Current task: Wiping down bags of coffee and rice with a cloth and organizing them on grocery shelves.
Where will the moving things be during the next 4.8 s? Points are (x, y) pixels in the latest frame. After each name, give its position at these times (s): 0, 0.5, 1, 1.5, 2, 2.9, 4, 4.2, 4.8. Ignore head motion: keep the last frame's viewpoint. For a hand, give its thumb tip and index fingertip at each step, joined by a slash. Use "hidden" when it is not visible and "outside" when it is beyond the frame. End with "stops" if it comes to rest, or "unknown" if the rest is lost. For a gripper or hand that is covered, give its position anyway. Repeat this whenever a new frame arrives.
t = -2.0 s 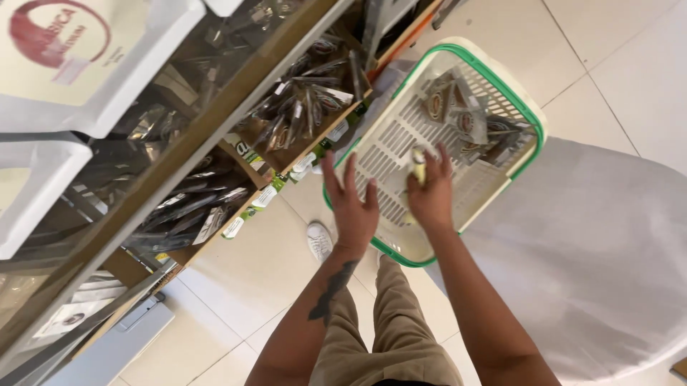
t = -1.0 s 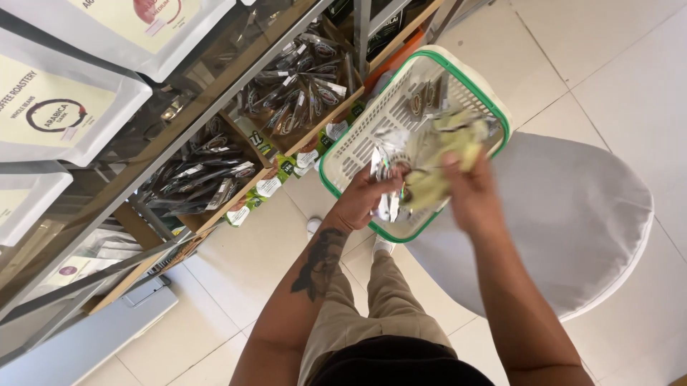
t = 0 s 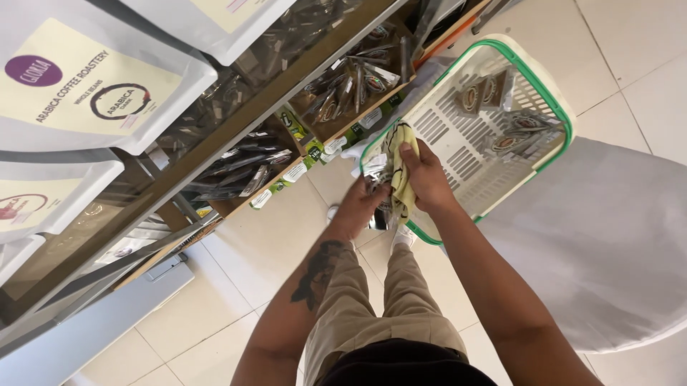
yellow patterned cloth: (401, 166) (369, 170) (368, 147) (355, 128) (337, 122) (377, 166) (490, 200) (469, 178) (406, 160)
silver foil coffee packet: (509, 144) (509, 144) (509, 144) (509, 144) (509, 144) (509, 144) (423, 185) (410, 175) (390, 146)
left hand: (388, 185)/(386, 171) (287, 111)/(276, 103) (298, 105)/(297, 99) (310, 102)/(306, 98) (310, 106)/(306, 108) (354, 138)/(326, 122) (434, 196)/(440, 160) (422, 181)/(424, 172) (382, 152)/(404, 149)
right hand: (406, 144)/(396, 141) (375, 146)/(365, 144) (378, 130)/(368, 126) (364, 106)/(353, 104) (348, 99)/(334, 96) (392, 151)/(374, 145) (485, 191)/(472, 184) (471, 171)/(468, 160) (399, 171)/(409, 140)

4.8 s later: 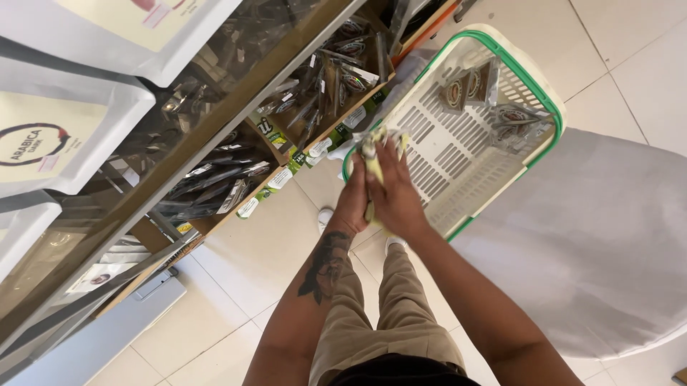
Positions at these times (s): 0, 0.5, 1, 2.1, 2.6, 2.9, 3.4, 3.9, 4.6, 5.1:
yellow patterned cloth: (376, 163) (387, 174) (380, 168) (388, 175) (389, 180) (391, 184) (410, 183) (427, 140) (477, 277) (452, 233)
silver foil coffee packet: (365, 145) (364, 186) (334, 177) (283, 89) (289, 89) hidden hidden hidden hidden hidden
brown and silver coffee packet: (454, 93) (454, 93) (454, 93) (454, 93) (454, 93) (454, 93) (454, 93) (454, 93) (403, 225) (308, 225)
left hand: (350, 155)/(377, 149) (364, 172)/(371, 162) (337, 178)/(337, 164) (284, 98)/(275, 88) (287, 98)/(280, 89) (282, 97)/(273, 88) (324, 145)/(298, 124) (386, 167)/(381, 145) (400, 244)/(401, 203) (264, 277)/(288, 204)
right hand: (369, 175)/(378, 141) (382, 152)/(390, 137) (393, 143)/(380, 145) (398, 153)/(387, 153) (400, 157)/(389, 157) (404, 162)/(392, 161) (418, 167)/(413, 164) (427, 123)/(441, 103) (476, 265)/(456, 238) (464, 234)/(464, 167)

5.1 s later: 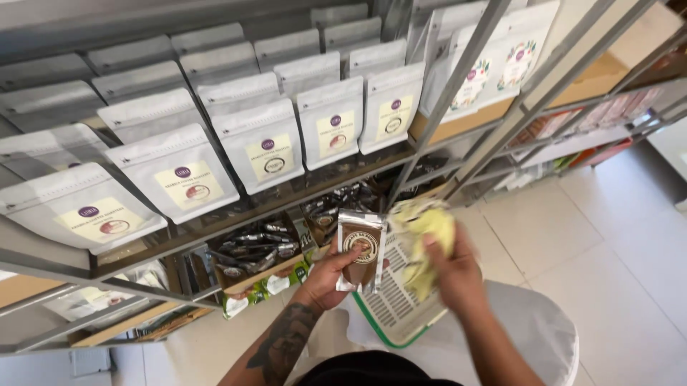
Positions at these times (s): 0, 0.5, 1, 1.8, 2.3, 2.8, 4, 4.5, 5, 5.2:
yellow patterned cloth: (425, 241) (344, 229) (333, 249) (342, 250) (336, 262) (379, 287) (350, 230) stops
brown and silver coffee packet: (360, 251) (333, 209) (328, 215) (333, 222) (332, 233) (353, 280) (335, 203) hidden hidden hidden
left hand: (357, 245)/(364, 228) (313, 222)/(343, 222) (312, 219)/(327, 213) (307, 220)/(350, 222) (323, 236)/(341, 238) (340, 275)/(342, 271) (333, 209)/(333, 206) (338, 207)/(335, 206) (334, 214)/(330, 211) (332, 215)/(330, 214)
right hand: (429, 237)/(430, 222) (332, 258)/(334, 225) (333, 266)/(338, 230) (334, 284)/(340, 248) (333, 287)/(337, 256) (373, 277)/(375, 265) (354, 224)/(353, 218) (351, 224)/(349, 220) (349, 224)/(345, 220) (348, 220)/(345, 215)

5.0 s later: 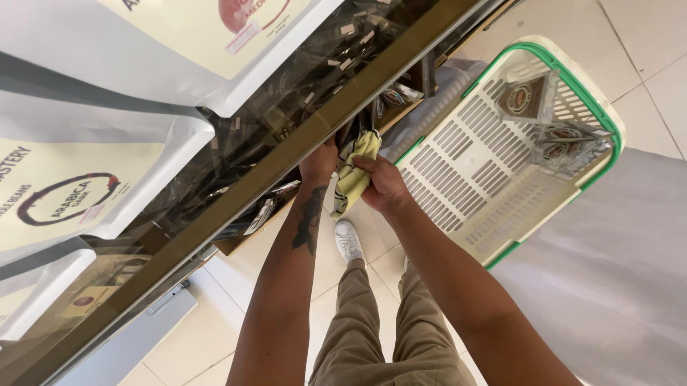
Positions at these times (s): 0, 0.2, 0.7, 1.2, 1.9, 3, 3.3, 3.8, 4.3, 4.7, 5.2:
yellow patterned cloth: (354, 169) (354, 165) (374, 188) (450, 210) (515, 235) (417, 263) (466, 247) (434, 254) (456, 223) (423, 171) (411, 196)
silver foil coffee packet: (564, 138) (564, 138) (564, 138) (564, 138) (496, 203) (404, 192) (415, 239) (393, 227) (334, 119) hidden hidden
left hand: (331, 134)/(324, 129) (328, 134)/(327, 131) (321, 147)/(311, 139) (435, 215)/(434, 188) (460, 223)/(464, 195) (385, 219)/(417, 212) (413, 230)/(420, 214) (394, 212)/(393, 217) (341, 144)/(336, 139) (349, 101)/(345, 93) (364, 96)/(358, 89)
right hand: (356, 158)/(349, 149) (354, 153)/(347, 141) (382, 184)/(376, 173) (452, 210)/(447, 202) (512, 226)/(515, 215) (404, 254)/(419, 215) (478, 219)/(456, 206) (415, 253)/(428, 214) (449, 216)/(458, 198) (422, 163)/(426, 150) (409, 187)/(413, 174)

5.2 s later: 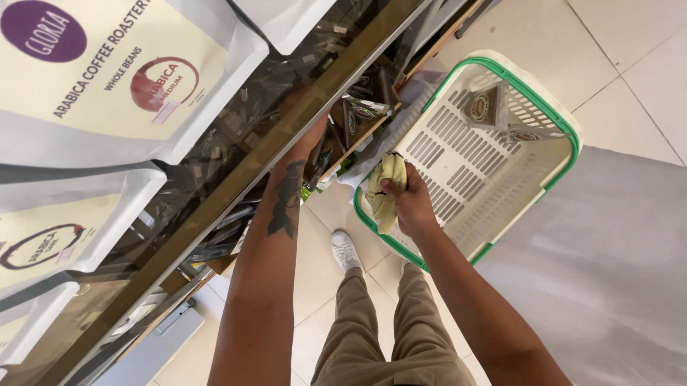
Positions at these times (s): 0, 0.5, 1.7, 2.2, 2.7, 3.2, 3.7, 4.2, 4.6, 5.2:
yellow patterned cloth: (385, 189) (383, 194) (512, 152) (465, 239) (427, 214) (414, 223) (414, 237) (390, 208) stops
silver foil coffee packet: (525, 135) (525, 135) (516, 139) (433, 224) (408, 185) (400, 191) (377, 207) hidden hidden hidden
left hand: (329, 99)/(323, 93) (319, 107)/(315, 100) (439, 201)/(443, 182) (442, 242)/(445, 205) (390, 196)/(415, 196) (388, 201)/(398, 194) (382, 204)/(381, 194) (271, 149)/(258, 136) (245, 137)/(239, 122) (275, 126)/(271, 110)
right hand: (382, 181)/(385, 168) (381, 185)/(383, 175) (512, 165)/(511, 151) (464, 242)/(451, 228) (407, 241)/(415, 206) (409, 225)/(428, 192) (414, 223)/(409, 210) (396, 203)/(389, 188) (393, 197)/(388, 184) (392, 197)/(389, 183)

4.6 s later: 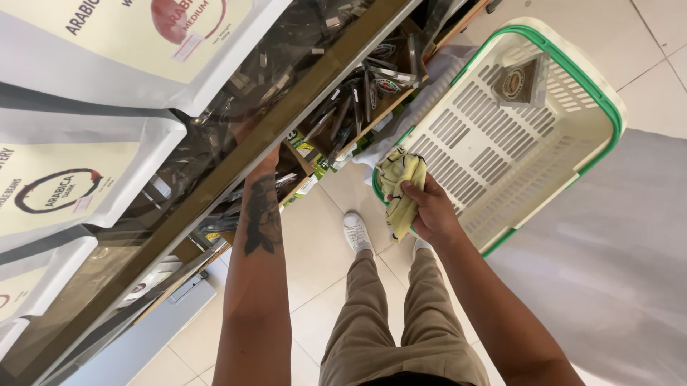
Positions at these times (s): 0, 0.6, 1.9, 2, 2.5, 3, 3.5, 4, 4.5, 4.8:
yellow patterned cloth: (400, 188) (399, 189) (420, 192) (435, 193) (504, 138) (477, 195) (433, 171) (451, 198) (452, 194) (435, 166)
brown and silver coffee packet: (518, 83) (518, 83) (518, 83) (518, 83) (528, 91) (447, 176) (436, 149) (420, 180) (424, 155) (413, 116)
left hand: (257, 114)/(252, 99) (288, 103)/(285, 87) (299, 123)/(288, 112) (319, 133)/(299, 111) (421, 167)/(421, 147) (443, 182)/(448, 158) (406, 159)/(435, 156) (409, 165)/(412, 154) (410, 157)/(410, 142) (382, 111)/(377, 87)
right hand: (405, 183)/(400, 169) (403, 183)/(401, 169) (428, 192)/(425, 177) (442, 187)/(438, 176) (511, 131)/(508, 116) (491, 188)/(480, 176) (426, 197)/(428, 171) (455, 177)/(447, 164) (437, 168)/(432, 158) (432, 132)/(427, 135)

